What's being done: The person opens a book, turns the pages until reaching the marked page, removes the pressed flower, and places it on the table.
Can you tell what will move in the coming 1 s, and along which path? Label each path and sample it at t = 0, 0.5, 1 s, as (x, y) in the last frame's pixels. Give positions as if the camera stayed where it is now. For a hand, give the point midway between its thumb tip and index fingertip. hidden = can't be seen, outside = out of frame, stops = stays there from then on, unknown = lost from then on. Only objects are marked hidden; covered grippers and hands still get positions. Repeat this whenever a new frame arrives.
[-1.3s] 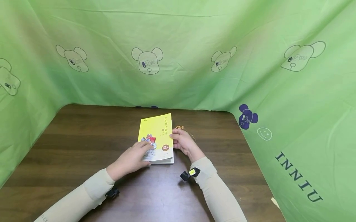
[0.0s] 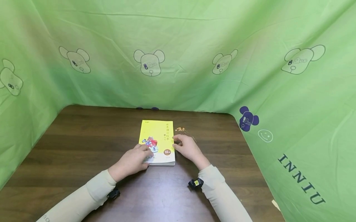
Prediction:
right hand: (182, 141) (180, 150) (181, 152)

